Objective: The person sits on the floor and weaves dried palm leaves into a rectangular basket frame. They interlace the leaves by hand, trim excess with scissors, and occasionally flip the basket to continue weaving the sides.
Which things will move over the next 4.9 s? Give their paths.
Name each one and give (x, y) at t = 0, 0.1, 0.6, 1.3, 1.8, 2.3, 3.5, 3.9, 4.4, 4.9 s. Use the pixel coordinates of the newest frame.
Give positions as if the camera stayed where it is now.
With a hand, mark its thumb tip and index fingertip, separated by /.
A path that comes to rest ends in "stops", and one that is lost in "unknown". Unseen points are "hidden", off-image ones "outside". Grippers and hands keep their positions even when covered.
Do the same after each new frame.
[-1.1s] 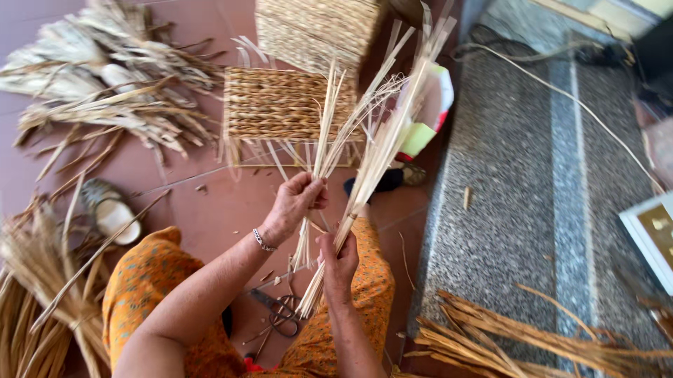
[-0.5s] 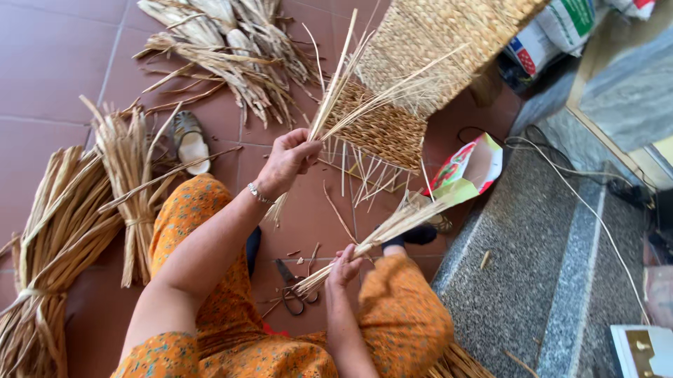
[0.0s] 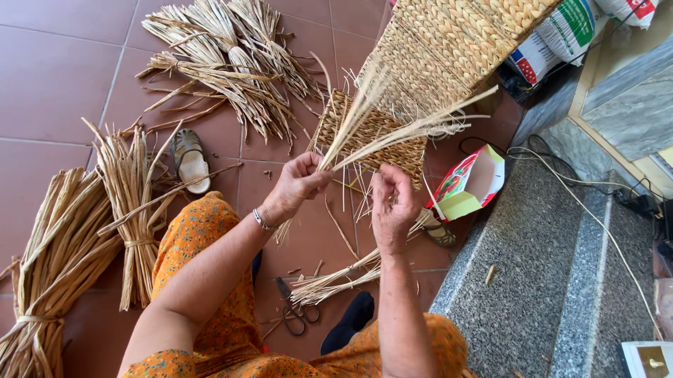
small bundle of thin pale strips: (330, 160) (336, 162) (332, 167) (318, 156) (339, 171) (344, 177) (315, 168) (307, 159) (289, 146) (310, 157)
small tangle of thin fibres: hidden hidden hidden hidden hidden hidden (385, 199) (370, 188) (327, 194) (315, 187)
left hand: (329, 175)/(325, 170) (329, 177)/(326, 171) (320, 183)/(317, 180) (311, 167)/(313, 171) (327, 185)/(327, 188) (324, 195)/(323, 195) (310, 182)/(309, 185) (304, 174)/(303, 178) (292, 162)/(292, 165) (307, 175)/(306, 178)
right hand: (375, 177)/(384, 166) (368, 168)/(391, 147) (362, 167)/(360, 170) (358, 174)/(356, 180) (358, 183)/(365, 168) (402, 171)/(408, 162) (391, 189)/(393, 189) (337, 214)/(338, 214) (307, 221)/(306, 212) (318, 200)/(317, 194)

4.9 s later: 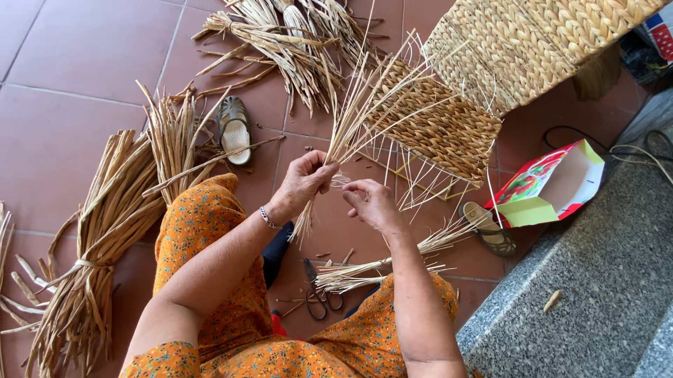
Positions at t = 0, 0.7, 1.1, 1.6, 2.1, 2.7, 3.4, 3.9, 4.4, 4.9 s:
small bundle of thin pale strips: (340, 145) (349, 154) (340, 156) (312, 144) (300, 142) (303, 140) (308, 133) (310, 137) (306, 125) (335, 145)
small tangle of thin fibres: (341, 182) (277, 123) stops
left hand: (333, 166)/(333, 169) (342, 176)/(341, 177) (340, 171)/(344, 175) (316, 147)/(320, 151) (299, 132)/(305, 134) (310, 138)/(315, 142) (333, 161)/(333, 134) (330, 158)/(328, 130) (329, 156)/(328, 128) (345, 186)/(355, 162)
right hand: (344, 195)/(345, 187) (373, 168)/(382, 155) (357, 172)/(363, 171) (329, 211)/(331, 212) (379, 204)/(380, 194) (341, 211)/(344, 209) (372, 196)/(372, 196) (384, 208)/(379, 208) (384, 213)/(383, 215) (407, 186)/(414, 193)

